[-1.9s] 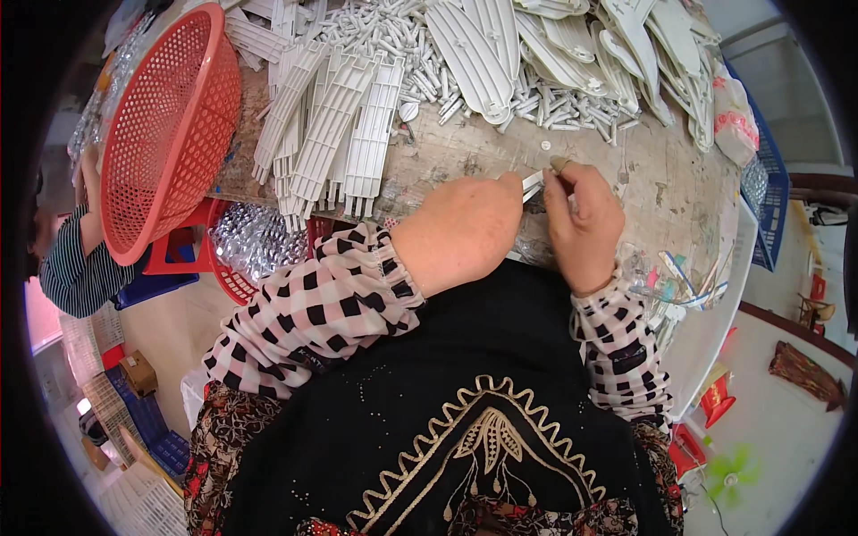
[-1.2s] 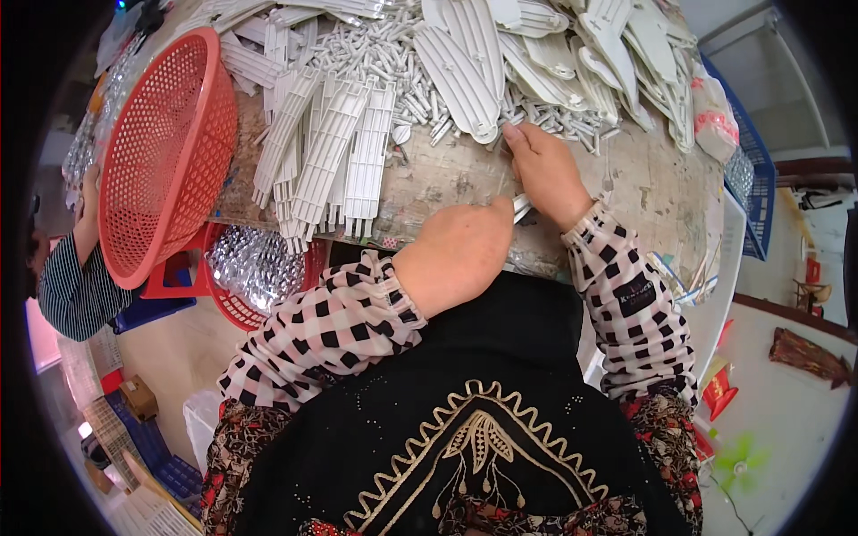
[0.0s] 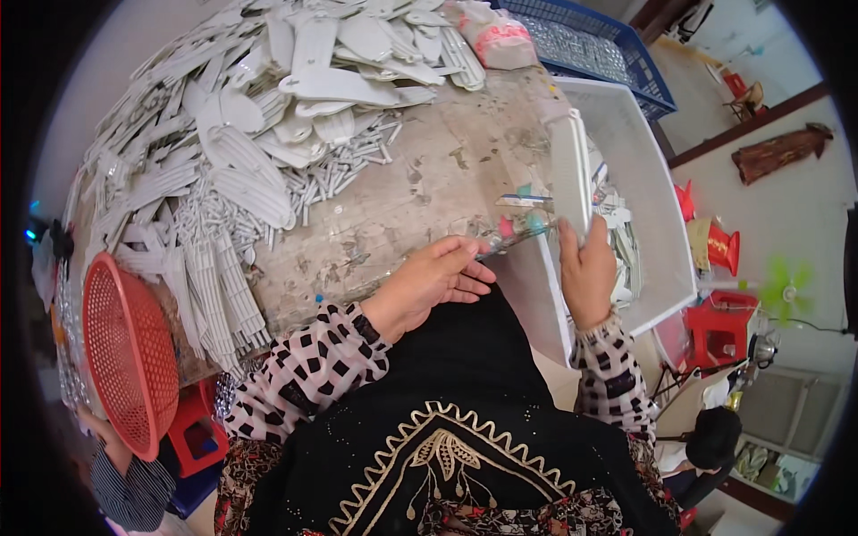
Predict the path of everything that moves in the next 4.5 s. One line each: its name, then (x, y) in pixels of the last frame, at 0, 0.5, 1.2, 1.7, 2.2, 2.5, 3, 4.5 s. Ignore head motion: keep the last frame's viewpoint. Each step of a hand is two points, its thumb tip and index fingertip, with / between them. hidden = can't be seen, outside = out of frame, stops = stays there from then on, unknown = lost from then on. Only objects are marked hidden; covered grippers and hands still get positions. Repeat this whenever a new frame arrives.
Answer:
white hinged plastic assembly: (572, 174) (610, 175) (661, 179) hidden hidden hidden hidden hidden
curved white plastic cover: hidden hidden hidden hidden (398, 34) (317, 289) (305, 260) (312, 260)
left hand: (474, 244)/(489, 253) (469, 237)/(480, 252) (462, 236)/(472, 250) (430, 248)/(440, 247) (309, 275)/(277, 237) (329, 333)/(291, 292) (267, 323)/(259, 298) (242, 281)/(253, 218)
right hand: (564, 225)/(578, 225) (594, 220)/(609, 204) (651, 220)/(656, 221) (432, 51)/(454, 46) (445, 87)/(449, 76) (344, 257)/(336, 200) (298, 269)/(299, 263) (339, 326)/(310, 257)

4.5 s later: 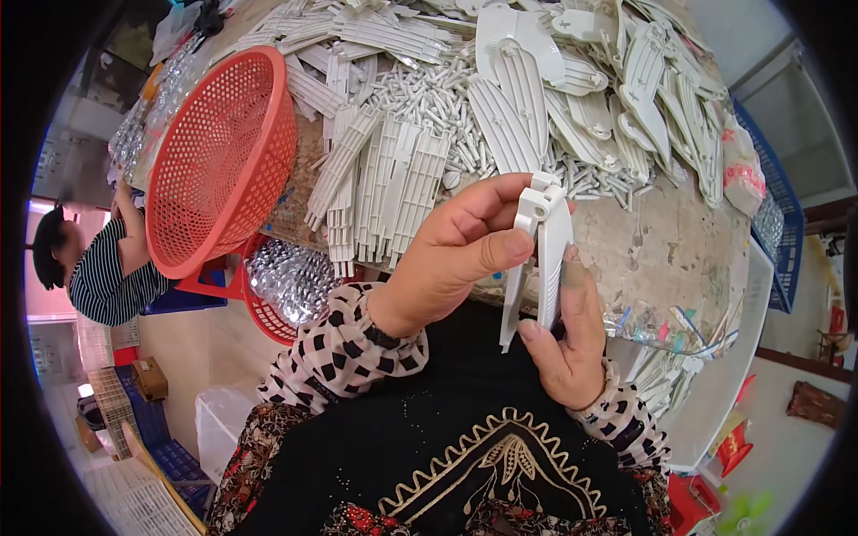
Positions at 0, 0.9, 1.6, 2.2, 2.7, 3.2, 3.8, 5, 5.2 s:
curved white plastic cover: (552, 255) (512, 253) (535, 319) (500, 257) (505, 251) (502, 254) (503, 258) (729, 310) hidden
ribbed white plastic strip: (517, 268) (492, 266) (533, 299) (498, 241) (504, 239) (503, 241) (504, 246) hidden hidden
curved white plastic cover: (503, 127) (503, 127) (503, 127) (503, 127) (503, 127) (503, 127) (485, 147) (490, 174) (490, 174)
left hand: (522, 240)/(545, 175) (525, 213)/(526, 209) (543, 333)/(545, 308) (484, 278)/(477, 247) (478, 269)/(475, 254) (478, 272)/(475, 255) (477, 274)/(478, 254) (623, 310)/(620, 325) (592, 289)/(596, 308)
right hand: (529, 329)/(554, 250) (499, 293)/(526, 229) (571, 304)/(571, 289) (542, 215)/(533, 201) (539, 219)/(540, 208) (526, 236)/(530, 226) (499, 183)/(506, 202) (716, 360)/(725, 355) (778, 445)/(785, 422)

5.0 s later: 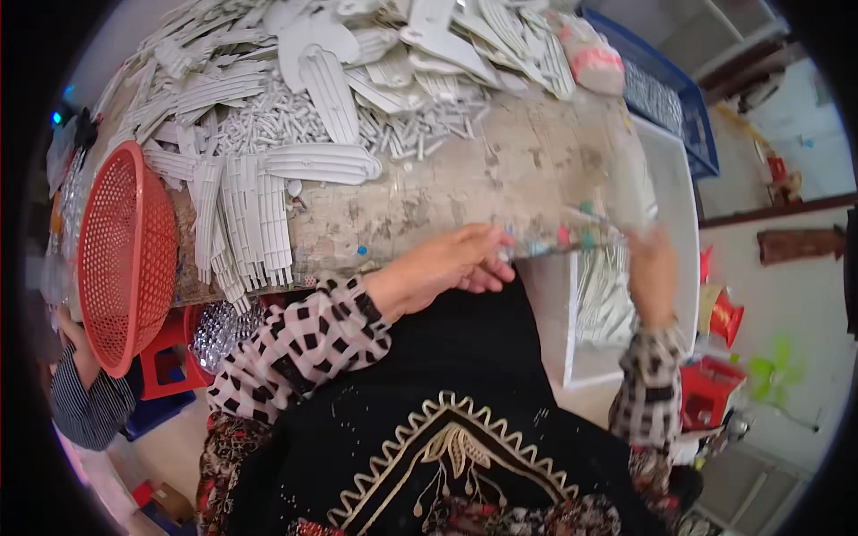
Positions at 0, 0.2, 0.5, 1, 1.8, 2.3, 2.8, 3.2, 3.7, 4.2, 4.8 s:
curved white plastic cover: (635, 188) (814, 277) (789, 204) hidden hidden hidden hidden hidden hidden hidden hidden
curved white plastic cover: (322, 162) (322, 162) (322, 162) (322, 162) (350, 153) (391, 169) (342, 203) (357, 207) (336, 219) (240, 256) (287, 258)
ribbed white plastic strip: (275, 225) (275, 225) (275, 225) (275, 225) (264, 180) (283, 218) (311, 233) (317, 243) (333, 257) (229, 265) (277, 244)
left hand: (496, 230)/(510, 247) (451, 224)/(474, 241) (415, 218)/(449, 237) (262, 219)/(261, 207) (277, 202)/(262, 204) (279, 176)/(302, 158) (283, 183)/(322, 159) (306, 195)/(325, 170) (314, 197)/(339, 205) (211, 219)/(220, 201) (295, 249)/(288, 233)
right hand: (645, 241)/(653, 232) (759, 293)/(755, 268) (737, 227)/(721, 236) (670, 274)/(689, 257) (379, 178)/(372, 151) (398, 189)/(405, 146) (365, 245)/(356, 177) (383, 246)/(376, 183) (340, 249)/(346, 197) (332, 193)/(318, 160) (332, 202)/(310, 188)

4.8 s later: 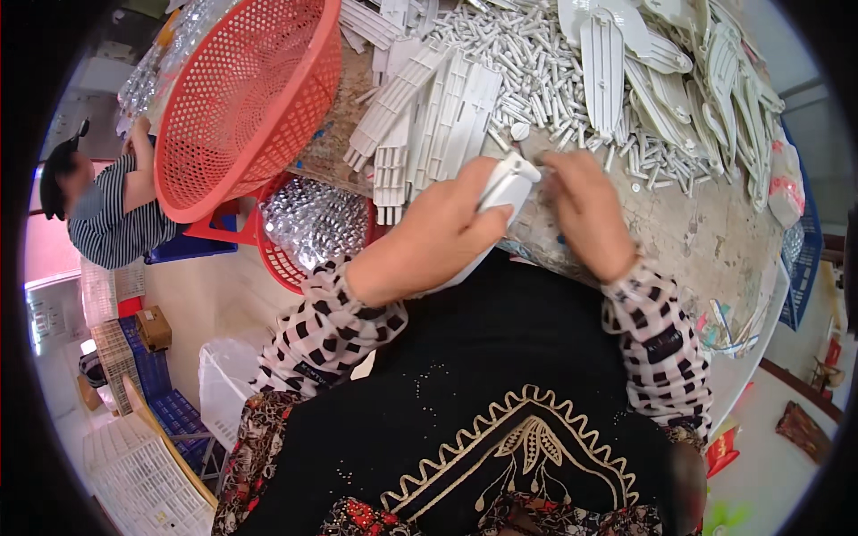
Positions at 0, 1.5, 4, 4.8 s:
curved white plastic cover: (496, 214) hidden (769, 352) hidden
ribbed white plastic strip: (472, 121) (472, 121) (472, 121) (481, 102)
left hand: (508, 210)/(497, 182) (530, 233)/(526, 219) (584, 195)/(590, 190) (494, 137)/(457, 105)
right hand: (552, 178)/(541, 149) (532, 126)/(537, 138) (738, 381)/(741, 372) (589, 120)/(605, 90)

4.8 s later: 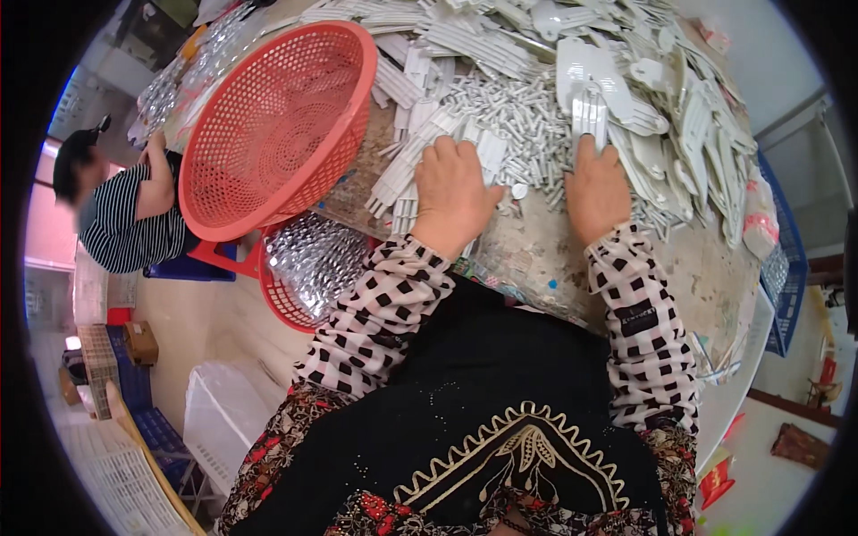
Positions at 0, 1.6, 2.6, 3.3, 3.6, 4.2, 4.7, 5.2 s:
curved white plastic cover: (589, 123) (572, 248) (569, 247) (537, 252) (521, 280) (541, 268) (547, 253) (544, 255)
ribbed white plastic strip: (485, 158) (530, 237) (531, 258) (510, 268) (524, 248) (538, 255) (543, 246) (543, 246)
left hand: (494, 189)/(464, 160) (582, 235)/(569, 205) (535, 198)/(557, 187) (534, 209)/(550, 214) (542, 250)/(550, 240) (536, 287)/(527, 268) (524, 273)/(517, 254) (526, 271)/(518, 253)
right hand: (577, 173)/(591, 145) (583, 266)/(568, 239) (556, 302)/(572, 245) (528, 294)/(547, 241) (566, 268)/(581, 226) (598, 236)/(593, 222) (568, 232)/(570, 210) (562, 243)/(565, 229)

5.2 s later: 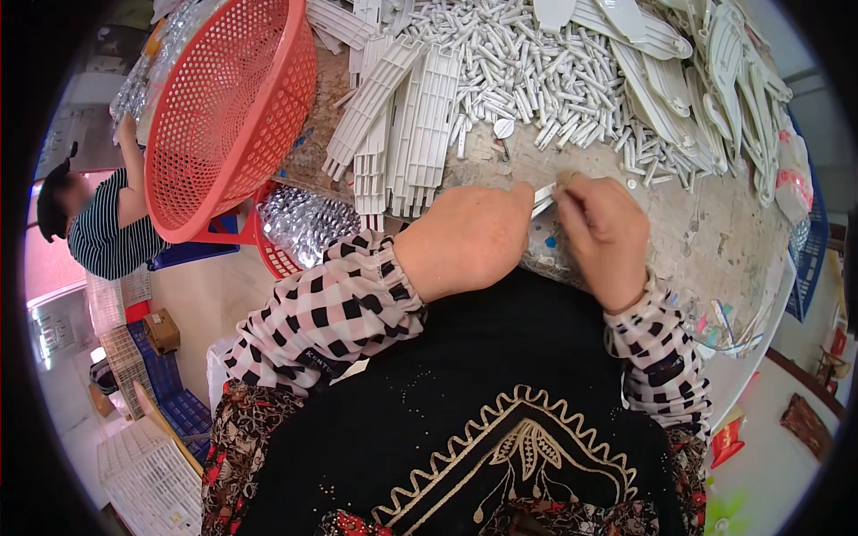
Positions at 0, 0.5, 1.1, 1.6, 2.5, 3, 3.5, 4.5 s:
curved white plastic cover: (542, 208) (548, 213) (553, 204) (640, 294) hidden hidden (752, 383) (774, 389)
ribbed white plastic strip: (542, 194) (546, 200) (550, 196) (614, 313) hidden hidden hidden hidden
left hand: (518, 229)/(509, 207) (515, 227)/(515, 214) (527, 221)/(526, 199) (678, 269)/(685, 235) (613, 312)/(611, 321) (603, 311)/(605, 323) (526, 240)/(545, 250) (468, 200)/(490, 191)
right hand: (563, 195)/(567, 177) (525, 119)/(524, 117) (529, 124)/(532, 123) (612, 352)/(598, 330) (802, 447)/(788, 441) (790, 451)/(795, 438) (730, 433)/(720, 415) (740, 393)/(731, 395)

